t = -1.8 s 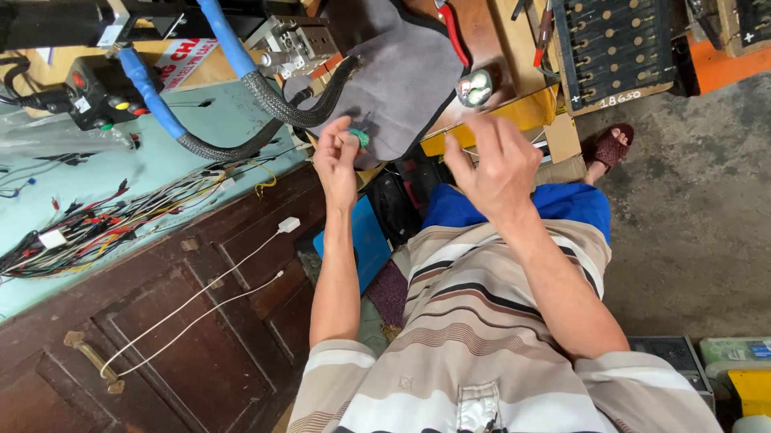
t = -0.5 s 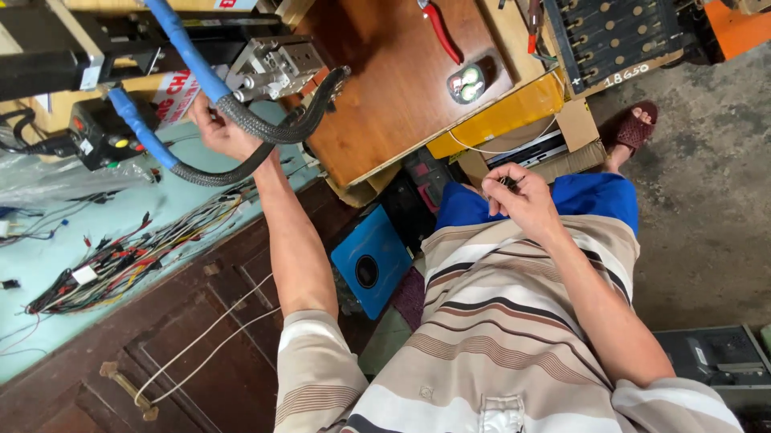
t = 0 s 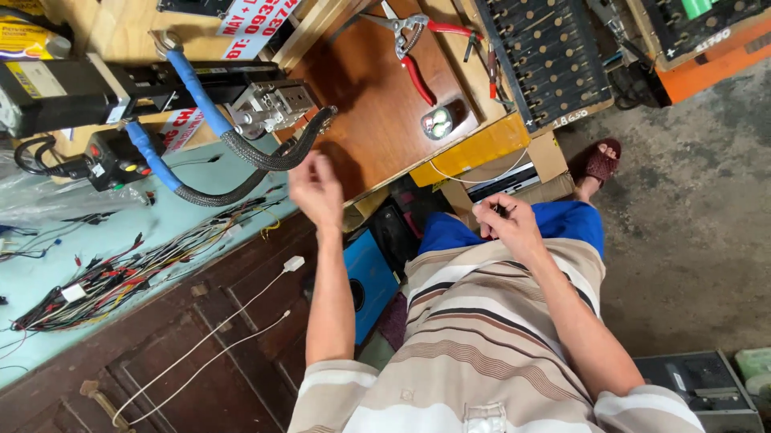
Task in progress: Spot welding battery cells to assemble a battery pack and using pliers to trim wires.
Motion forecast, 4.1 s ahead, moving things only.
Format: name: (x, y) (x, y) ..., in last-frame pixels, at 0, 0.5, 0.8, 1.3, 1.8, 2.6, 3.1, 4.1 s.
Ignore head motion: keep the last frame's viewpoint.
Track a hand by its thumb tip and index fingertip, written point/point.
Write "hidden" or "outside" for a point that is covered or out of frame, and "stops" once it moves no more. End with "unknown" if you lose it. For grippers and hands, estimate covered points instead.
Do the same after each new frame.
small green circuit board with wires: (499, 210) (493, 136) hidden hidden hidden (682, 111) (727, 280) hidden
red-handled snips: (410, 34) (410, 34) (398, 23) (400, 28) (397, 27) (581, 87) (659, 236) (596, 225)
left hand: (316, 157)/(315, 153) (394, 66)/(389, 51) (393, 69)/(396, 57) (363, 120)/(365, 99) (397, 81)/(399, 59) (390, 90)/(389, 65) (386, 94)/(383, 68) (424, 154)/(410, 140)
right hand: (475, 207)/(476, 212) (456, 123)/(467, 139) (386, 70)/(421, 51) (401, 69)/(418, 51) (418, 50)/(432, 49) (632, 135)/(610, 121) (670, 267)/(683, 260) (599, 272)/(598, 274)

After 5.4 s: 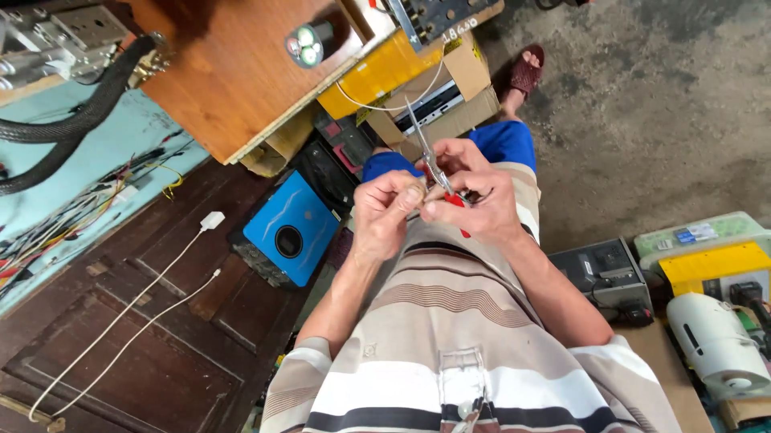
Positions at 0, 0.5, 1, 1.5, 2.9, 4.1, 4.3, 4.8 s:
red-handled snips: (436, 172) (451, 177) (439, 165) (534, 149) outside outside outside outside
red folding chair: (427, 160) (427, 160) (427, 160) (427, 160) (427, 160) (427, 160) (427, 160) (458, 218)
left hand: (417, 190)/(420, 199) (432, 211)/(432, 216) (428, 195)/(426, 202) (346, 118)/(314, 108) (311, 116)/(267, 84) (330, 134)/(325, 129) (433, 219)/(427, 217) (500, 305)/(490, 321)
right hand: (422, 209)/(430, 199) (434, 219)/(438, 206) (425, 198)/(431, 192) (511, 197)/(513, 197) (763, 118)/(757, 122) (767, 194)/outside (753, 223)/(765, 223) outside

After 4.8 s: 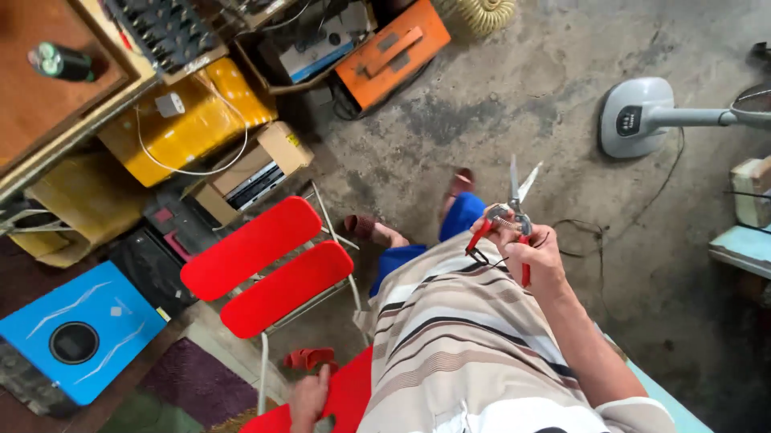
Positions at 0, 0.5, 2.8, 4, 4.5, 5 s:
red-handled snips: (512, 219) outside hidden outside outside outside
red folding chair: (275, 274) (385, 238) outside outside stops
left hand: (326, 362)/(322, 388) (391, 323)/(386, 332) outside outside outside outside
right hand: (505, 248)/(509, 254) outside unknown

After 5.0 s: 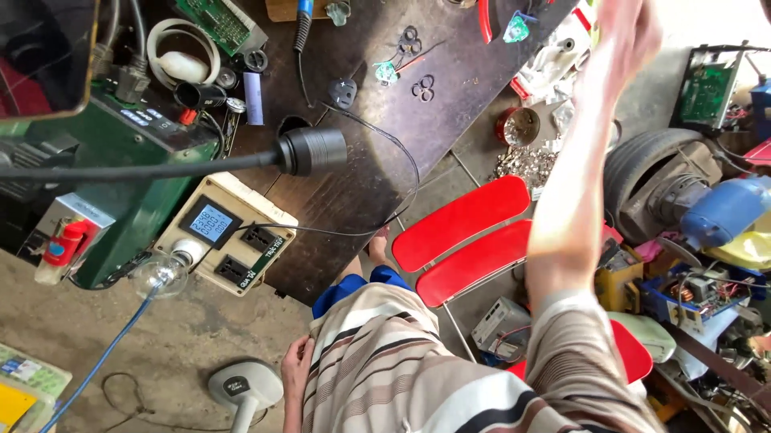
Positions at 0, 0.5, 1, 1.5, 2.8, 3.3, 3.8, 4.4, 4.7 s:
left hand: (311, 340)/(309, 335) (321, 344)/(319, 337) (260, 409)/(260, 403) outside unknown
right hand: (640, 12)/(617, 50) (446, 234)/(442, 252) (379, 302)/(389, 312) (225, 354)/(231, 356) outside outside outside outside outside

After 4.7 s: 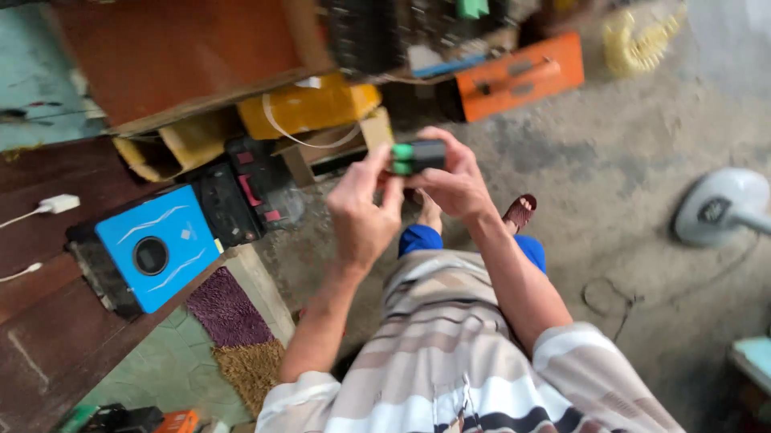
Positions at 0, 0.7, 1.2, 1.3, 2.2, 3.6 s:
black three-cell battery pack: (418, 156) outside outside outside outside outside
left hand: (395, 177)/(391, 146) outside outside outside unknown
right hand: (420, 177)/(421, 141) outside outside outside outside outside

